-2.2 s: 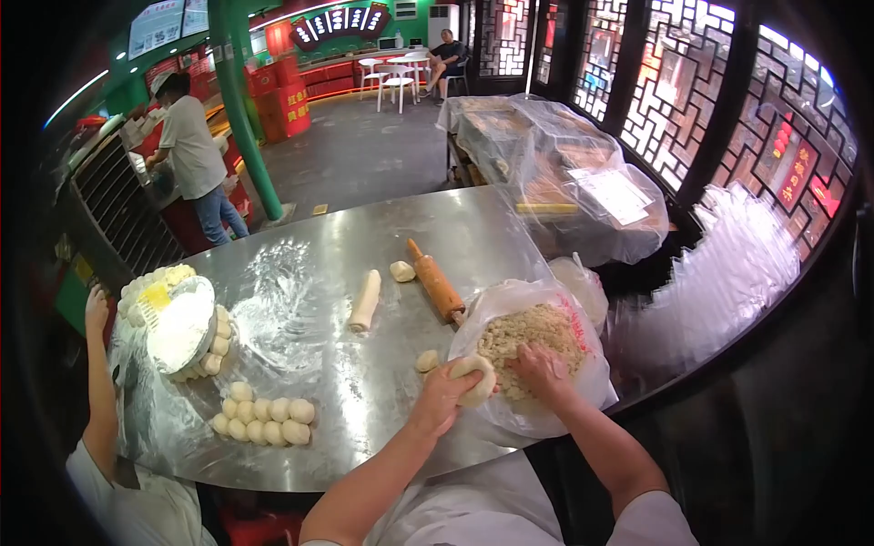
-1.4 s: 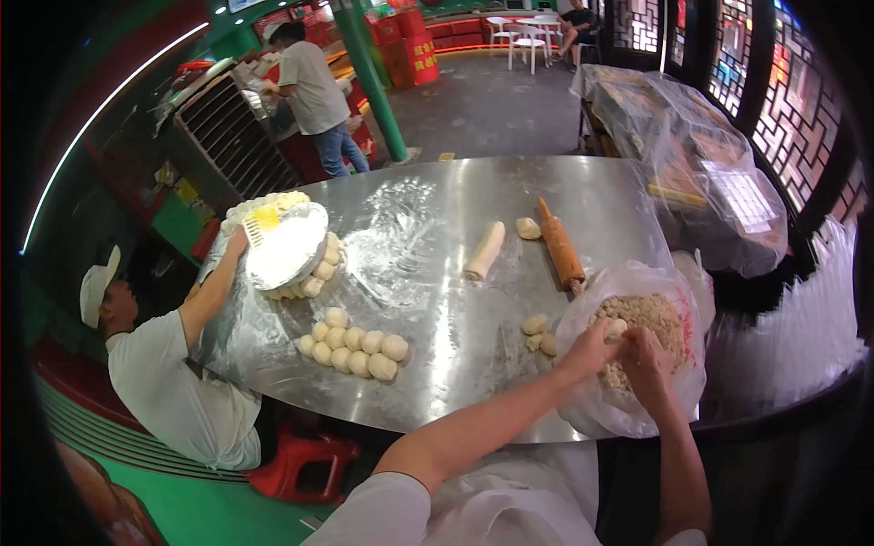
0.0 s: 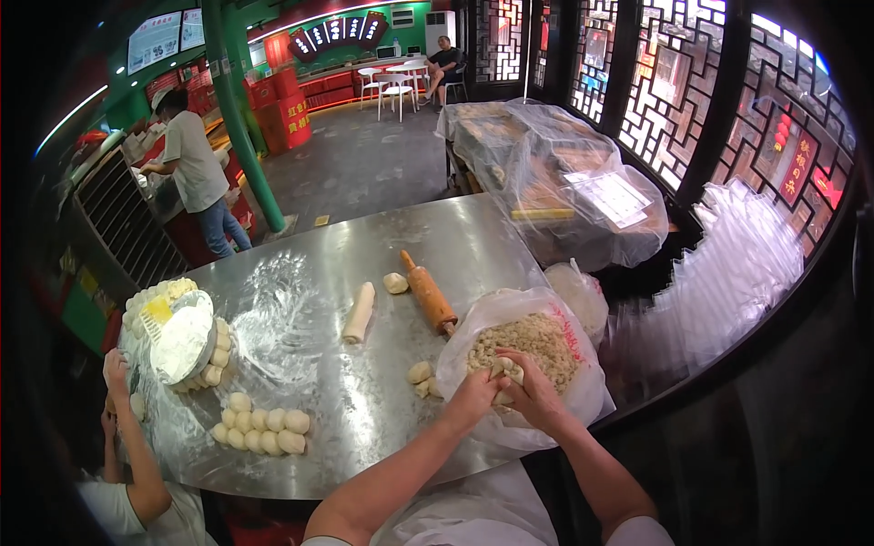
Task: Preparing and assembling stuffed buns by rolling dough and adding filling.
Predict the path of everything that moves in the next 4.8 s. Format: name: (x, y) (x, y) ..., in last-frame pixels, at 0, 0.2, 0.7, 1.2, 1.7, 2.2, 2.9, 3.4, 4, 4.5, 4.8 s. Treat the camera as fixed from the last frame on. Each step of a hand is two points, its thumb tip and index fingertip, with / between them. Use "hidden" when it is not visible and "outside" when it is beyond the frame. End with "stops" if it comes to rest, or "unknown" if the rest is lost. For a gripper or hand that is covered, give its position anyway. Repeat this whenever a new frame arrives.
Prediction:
stuffed dough bun: (505, 378) (506, 380) (496, 387) (489, 389) (398, 422) (364, 447) (255, 403) stops
stuffed dough bun: (395, 283) (395, 283) (395, 283) (395, 283) (395, 283) (395, 283) (395, 283) (395, 283) (370, 405) (369, 421) (369, 430)
left hand: (507, 374)/(515, 377) (503, 372)/(516, 373) (484, 363)/(509, 372) (440, 377)/(470, 394) (403, 388)/(428, 390) (369, 410)/(400, 430) (262, 384)/(257, 393) (404, 303)/(402, 276) (363, 407)/(376, 389) (408, 430)/(405, 399) (381, 412)/(375, 382)
right hand: (504, 381)/(503, 356) (506, 378)/(502, 359) (493, 392)/(497, 376) (475, 398)/(486, 387) (424, 376)/(410, 365) (403, 408)/(405, 401) (443, 426)/(440, 415) (438, 435)/(433, 422) (440, 428)/(438, 417) (432, 412)/(435, 403) (430, 411)/(433, 398)

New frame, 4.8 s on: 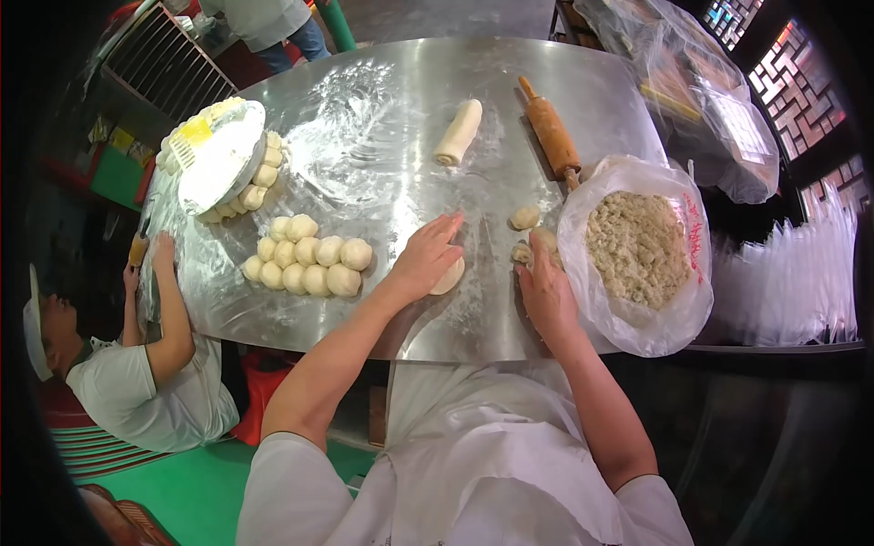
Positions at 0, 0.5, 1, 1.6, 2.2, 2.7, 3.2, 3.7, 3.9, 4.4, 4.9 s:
stuffed dough bun: (447, 274) (444, 282) (446, 285) (613, 254) (621, 239) (619, 243) (644, 259) (628, 264) (621, 262) (588, 254) (492, 279)
left hand: (462, 255)/(465, 217) (456, 276)/(446, 267) (455, 279)/(465, 260) (616, 250)/(621, 243) (629, 243)/(617, 231) (615, 237)/(613, 218) (623, 240)/(635, 244) (601, 228)/(618, 240) (595, 225)/(619, 243) (528, 227)/(550, 269) (496, 236)/(515, 241)
right hand: (525, 267)/(534, 253) (465, 291)/(468, 274) (635, 246)/(646, 223) (610, 256)/(627, 238) (619, 272)/(628, 246) (632, 266)/(643, 237) (619, 259)/(624, 227) (608, 260)/(610, 233) (589, 260)/(602, 237) (555, 271)/(562, 252) (509, 238)/(503, 219)

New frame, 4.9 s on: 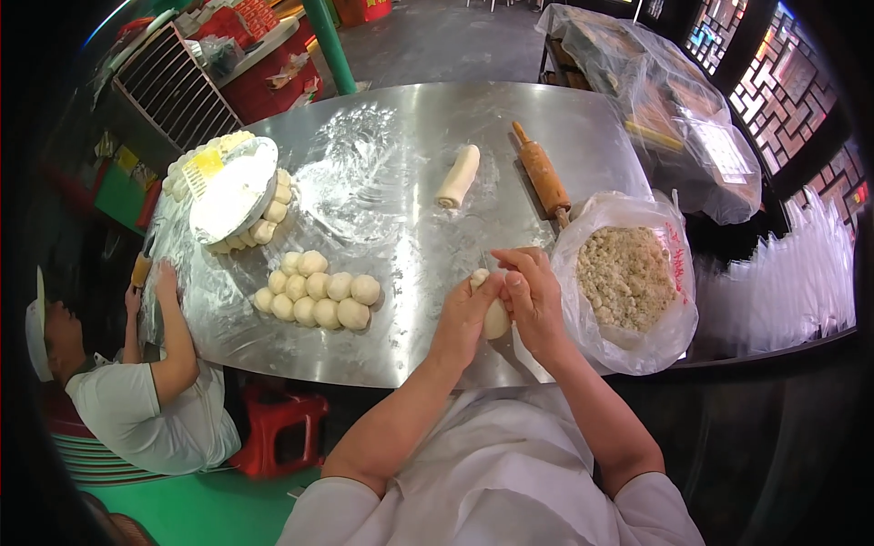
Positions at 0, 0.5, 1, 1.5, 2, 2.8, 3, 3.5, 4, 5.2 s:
stuffed dough bun: (492, 308) (440, 343) (337, 263) stops
dough log: (459, 176) (459, 176) (459, 176) (466, 169) (325, 181) (479, 260) (427, 252) (449, 337) (457, 315) (477, 309)
left hand: (493, 272)/(509, 276) (446, 303)/(471, 332) (351, 259)/(343, 242) (480, 187)/(462, 155) (332, 187)/(316, 169) (480, 270)/(475, 244) (435, 233)/(438, 224) (477, 391)/(468, 342) (459, 335)/(457, 285) (468, 282)/(496, 293)
right hand: (505, 273)/(499, 256) (490, 310)/(491, 304) (523, 270)/(526, 243) (515, 284)/(515, 266) (507, 284)/(508, 259) (510, 281)/(512, 254) (406, 370)/(396, 335) (482, 360)/(469, 326) (475, 330)/(469, 294) (471, 304)/(474, 285)

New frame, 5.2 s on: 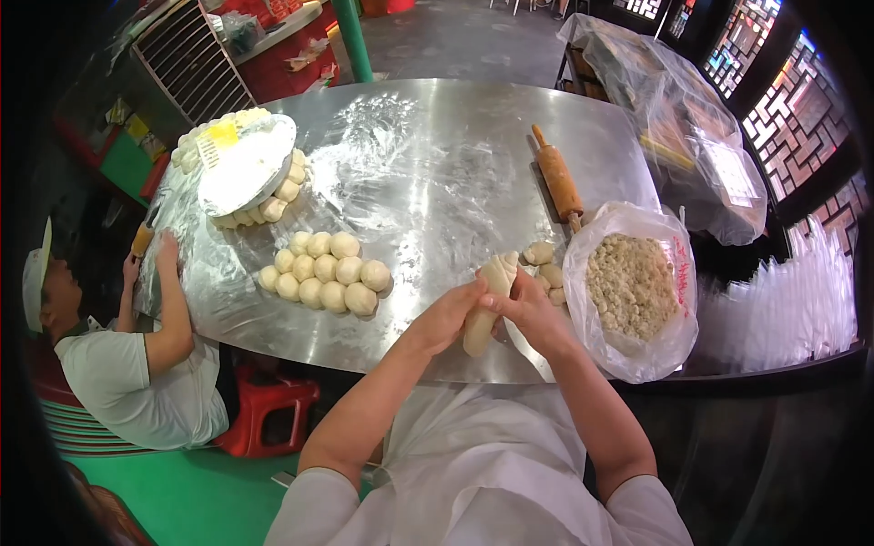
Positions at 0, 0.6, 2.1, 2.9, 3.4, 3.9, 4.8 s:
dough log: (489, 303) (454, 306) (473, 313) hidden hidden hidden hidden
stuffed dough bun: hidden hidden hidden hidden (450, 323) (385, 275) (581, 285)
stuffed dough bun: hidden hidden (499, 249) (518, 247) stops
round dough piece: hidden (521, 221) (548, 223) stops
left hand: (482, 276)/(506, 289) (442, 251)/(469, 263) (468, 274)/(486, 300) (485, 332)/(490, 296) (446, 325)/(438, 306) (393, 276)/(384, 247) (568, 266)/(583, 269)
right hand: (483, 297)/(485, 280) (477, 282)/(494, 242) (487, 269)/(504, 250) (518, 324)/(519, 314) (521, 323)/(521, 308) (400, 377)/(397, 336) (602, 298)/(620, 279)

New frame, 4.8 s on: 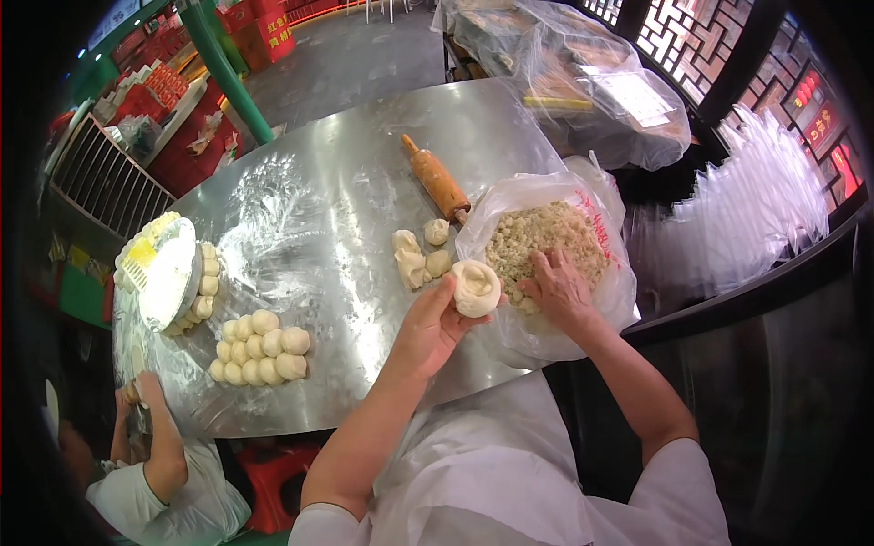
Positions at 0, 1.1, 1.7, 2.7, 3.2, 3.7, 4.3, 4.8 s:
stuffed dough bun: (475, 288) (512, 254) (534, 265) (539, 287) (511, 291) (418, 336) (375, 363) hidden
left hand: (449, 276)/(476, 269) (532, 261)/(524, 251) (526, 250)/(536, 247) (524, 253)/(555, 265) (458, 235)/(488, 227) (396, 287)/(439, 302) (371, 325)/(395, 341) (307, 314)/(297, 306)
right hand: (522, 282)/(536, 255) (529, 274)/(530, 259) (518, 290)/(531, 240) (527, 282)/(535, 268) (491, 289)/(490, 256) (425, 306)/(425, 290) (435, 319)/(433, 313) (466, 327)/(459, 315)

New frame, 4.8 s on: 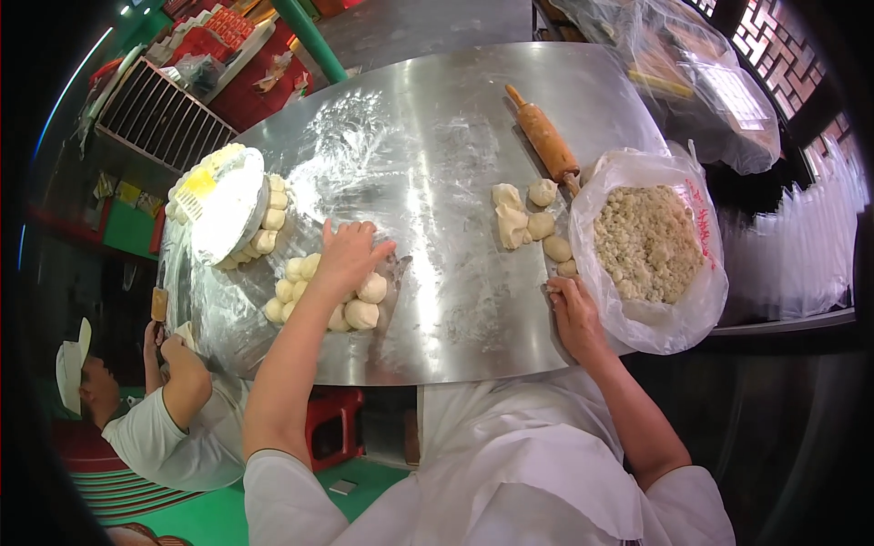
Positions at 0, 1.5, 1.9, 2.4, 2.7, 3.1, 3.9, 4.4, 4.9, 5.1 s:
stuffed dough bun: (512, 227) (468, 304) (467, 304) (609, 277) (615, 248) (628, 238) (646, 250) (634, 265) (590, 263) (565, 270)
left hand: (385, 257)/(373, 248) (469, 310)/(457, 291) (471, 302)/(475, 281) (611, 270)/(619, 262) (612, 237)/(615, 230) (645, 247)/(633, 235) (636, 225)/(645, 222) (626, 254)/(637, 248) (577, 239)/(609, 250) (524, 258)/(549, 294)
right hand: (556, 298)/(552, 284) (518, 322)/(517, 308) (606, 263)/(612, 246) (613, 257)/(627, 252) (640, 252)/(652, 230) (636, 261)/(639, 235) (628, 271)/(646, 215) (627, 259)/(625, 234) (577, 259)/(588, 248) (547, 280)/(554, 262)

